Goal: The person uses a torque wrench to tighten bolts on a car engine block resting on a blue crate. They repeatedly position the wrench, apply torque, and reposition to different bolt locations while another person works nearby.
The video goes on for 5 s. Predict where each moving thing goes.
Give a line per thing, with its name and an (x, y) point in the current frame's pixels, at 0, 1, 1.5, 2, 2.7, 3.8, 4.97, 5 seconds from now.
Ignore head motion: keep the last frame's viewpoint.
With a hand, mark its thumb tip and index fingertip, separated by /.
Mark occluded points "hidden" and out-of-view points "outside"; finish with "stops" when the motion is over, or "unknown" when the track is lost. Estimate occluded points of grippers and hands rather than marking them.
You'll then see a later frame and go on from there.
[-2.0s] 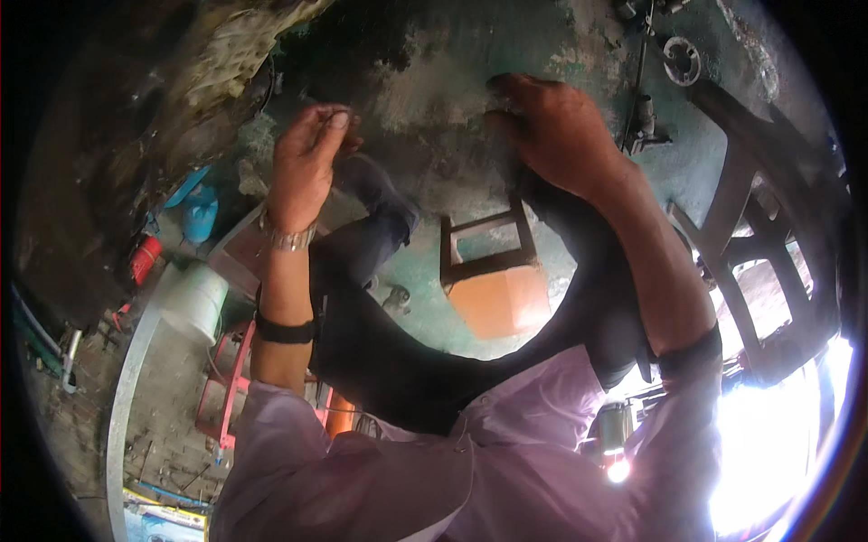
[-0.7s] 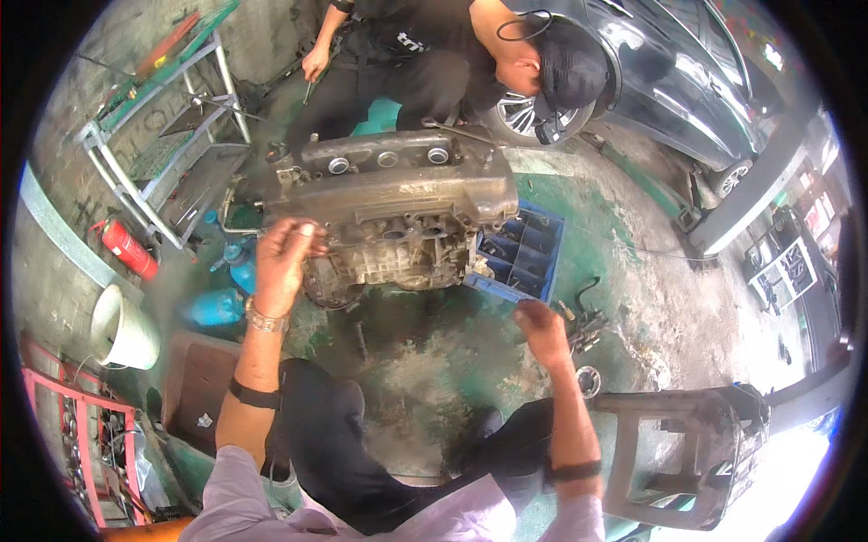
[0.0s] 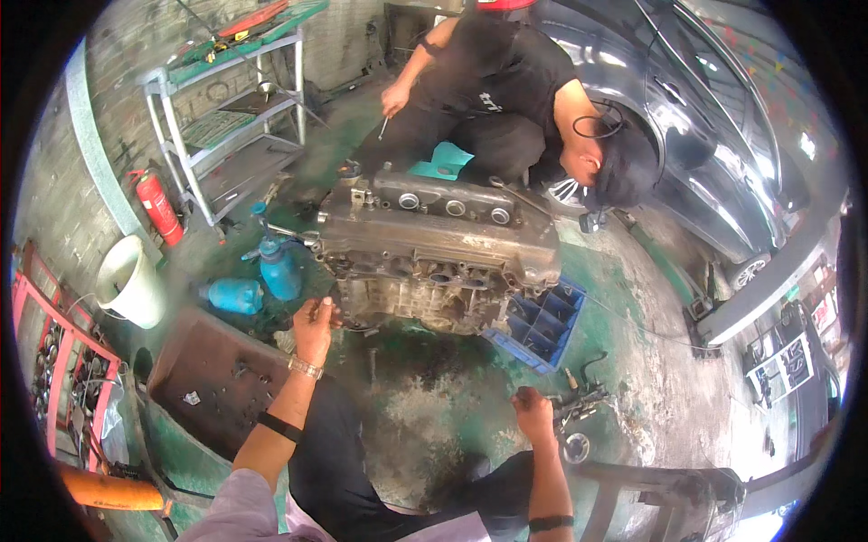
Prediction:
steel socket extension bar: (522, 195) (522, 195) (522, 195) (522, 195) hidden (478, 190) (519, 232) (519, 234)
left hand: (326, 296)/(329, 304) (340, 315)/(335, 324) (343, 314)/(337, 326) (350, 312)/(344, 322) (362, 311)/(351, 316) (438, 246)/(442, 256) (487, 264)/(486, 257) (484, 264)/(484, 257)
right hand: (514, 398)/(520, 395) (505, 402)/(509, 393) (505, 402)/(511, 394) (503, 401)/(510, 394) (507, 400)/(513, 393) (458, 189)/(485, 183) (514, 223)/(516, 210) (511, 227)/(515, 213)

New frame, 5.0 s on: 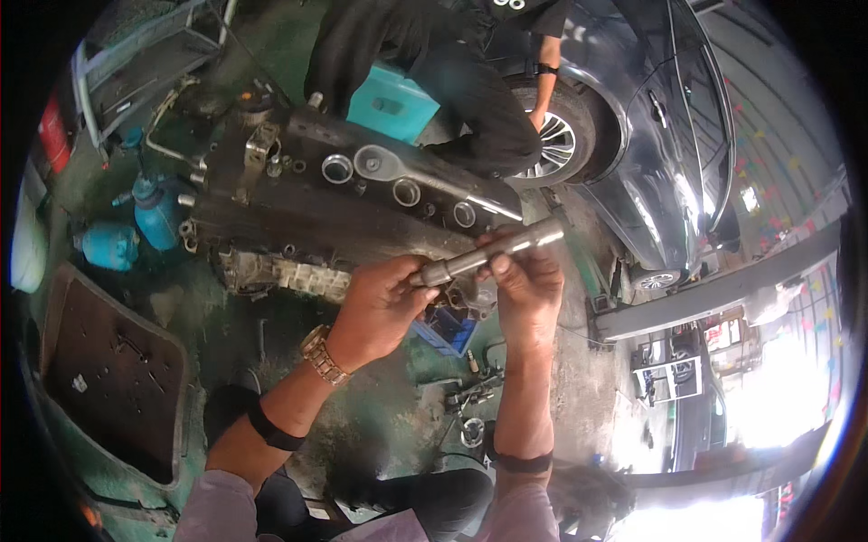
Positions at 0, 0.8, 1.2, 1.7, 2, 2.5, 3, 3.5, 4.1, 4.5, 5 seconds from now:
chrome ratchet wrench: (434, 183) (434, 183) (434, 183) (434, 183) (434, 183) (434, 183) (434, 183) (434, 183) (437, 182) (473, 185) (535, 315)
steel socket extension bar: (490, 252) (604, 223) (552, 206) (541, 210) (539, 210) (528, 208) (536, 210) (458, 280) (432, 272) (420, 266) (420, 272)
left hand: (438, 292)/(438, 279) (408, 283)/(404, 263) (394, 270)/(391, 263) (390, 265)/(386, 261) (392, 265)/(388, 261) (395, 271)/(390, 270) (399, 271)/(392, 269) (432, 316)/(436, 283) (424, 302)/(420, 293) (413, 291)/(408, 285) (424, 298)/(410, 294)
right hand: (496, 259)/(500, 231) (602, 206)/(606, 199) (570, 187)/(581, 183) (551, 196)/(560, 177) (547, 186)/(563, 187) (543, 189)/(551, 185) (550, 182)/(564, 187) (458, 256)/(470, 262) (460, 202)/(466, 177) (495, 198)/(498, 182) (545, 322)/(514, 331)

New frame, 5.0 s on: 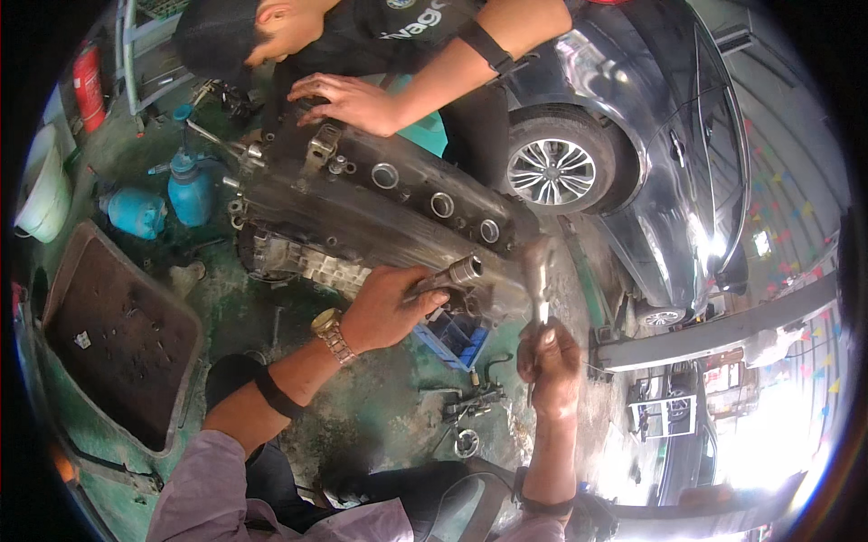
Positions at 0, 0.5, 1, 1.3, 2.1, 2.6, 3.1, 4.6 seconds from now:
chrome ratchet wrench: (544, 322) (514, 336) (511, 337) (509, 336) (507, 343) (500, 352) (501, 328) (456, 423)
steel socket extension bar: (443, 278) (445, 283) (445, 287) (445, 289) (449, 297) (441, 308) (428, 280) (458, 391)
left hand: (448, 298)/(435, 295) (449, 300)/(430, 292) (448, 303)/(421, 294) (445, 305)/(420, 298) (448, 314)/(424, 303) (439, 323)/(433, 307) (447, 286)/(422, 289) (449, 394)/(456, 363)
right hand: (552, 330)/(523, 337) (532, 343)/(498, 359) (520, 350)/(497, 360) (513, 345)/(492, 361) (500, 347)/(487, 364) (487, 373)/(493, 365) (488, 344)/(495, 326) (470, 400)/(475, 393)

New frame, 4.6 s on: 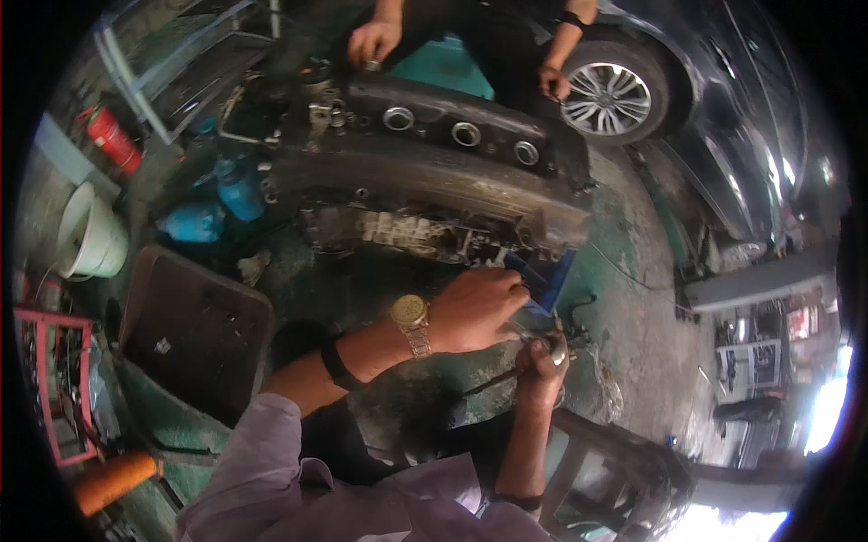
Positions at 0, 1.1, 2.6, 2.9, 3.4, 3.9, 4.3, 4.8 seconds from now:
chrome ratchet wrench: (522, 369) (532, 385) (541, 386) (536, 385) (542, 385) (535, 373) stops
left hand: (510, 336)/(514, 300) (469, 434)/(467, 426) outside/(217, 19) (152, 131)/(156, 144) unknown
right hand: (535, 342)/(543, 335) (543, 360)/(546, 354) (557, 357)/(558, 355) (554, 355)/(551, 353) (557, 356)/(557, 353) (552, 347)/(555, 337) (550, 350)/(550, 346) (553, 347)/(553, 346)

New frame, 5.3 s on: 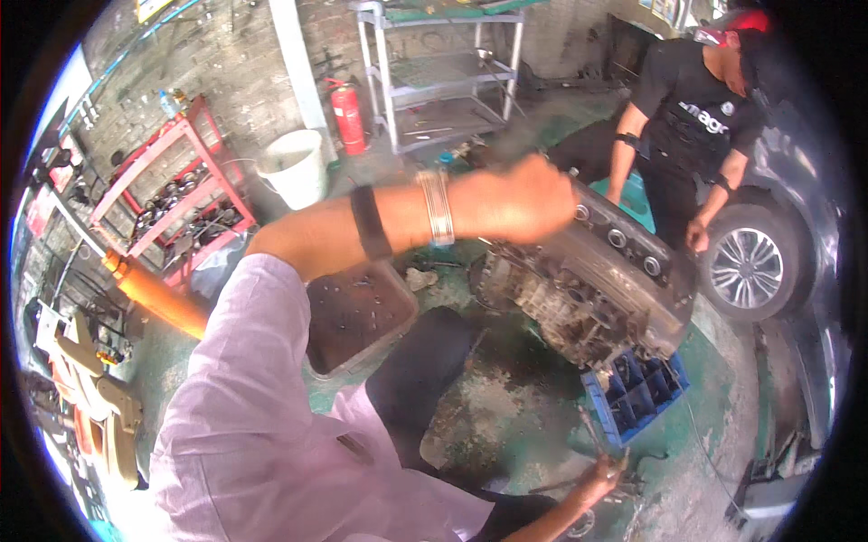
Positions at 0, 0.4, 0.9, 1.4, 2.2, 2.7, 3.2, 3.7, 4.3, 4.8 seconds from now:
chrome ratchet wrench: (583, 478) (576, 476) (549, 437) (538, 437) (543, 444) (529, 438) (541, 445) (549, 462) stops
steel socket extension bar: (595, 435) (579, 426) (511, 414) (496, 414) (501, 423) (491, 418) (505, 420) (519, 430) (526, 434) (525, 432)
left hand: (538, 218)/(537, 209) (518, 431)/(515, 419) (572, 488)/(575, 481) (576, 500)/(575, 494) (548, 527)/(551, 520) (554, 518)/(555, 511) (539, 536)/(543, 530) outside outside outside
right hand: (606, 457)/(621, 451) (593, 450)/(600, 451) (535, 434)/(536, 425) (530, 431)/(530, 423) (518, 444)/(530, 427) (511, 436)/(520, 427) (513, 454)/(529, 430) (515, 485)/(539, 442) (521, 471)/(543, 453) (511, 482)/(544, 448)

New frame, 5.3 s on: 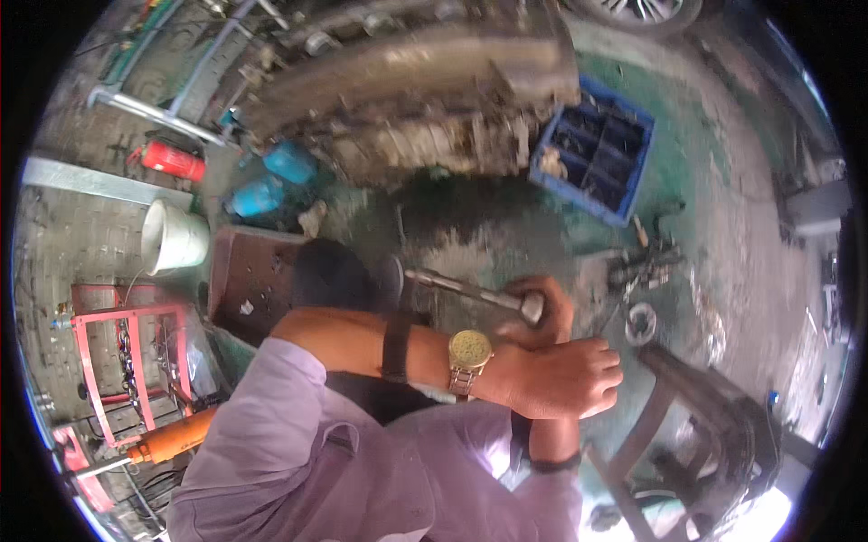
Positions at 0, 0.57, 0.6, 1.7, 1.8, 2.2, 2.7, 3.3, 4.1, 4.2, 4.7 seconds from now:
chrome ratchet wrench: (530, 313) (545, 305) (543, 307) (543, 305) (539, 308) (545, 305) (548, 271) (599, 288) (576, 325) (577, 325) (581, 313)
steel socket extension bar: (462, 289) (536, 270) (535, 270) (514, 256) (513, 255) (503, 250) (501, 243) (553, 233) (585, 260) (584, 258) (563, 252)
left hand: (585, 405)/(587, 394) (476, 306)/(471, 281) (468, 314)/(462, 286) (460, 294)/(453, 278) (465, 238)/(450, 223) (413, 40)/(405, 33) (422, 6)/(415, 8) (430, 12)/(427, 14) (511, 22)/(500, 14) (513, 23)/(502, 15) (486, 24)/(478, 17)
right hand: (481, 327)/(514, 287) (552, 273)/(555, 265) (551, 271)/(555, 264) (550, 263)/(556, 263) (545, 264)/(551, 262) (545, 263)/(548, 264) (540, 248)/(543, 248) (616, 259)/(607, 247) (639, 296)/(619, 289) (638, 295)/(618, 287) (615, 280)/(596, 281)

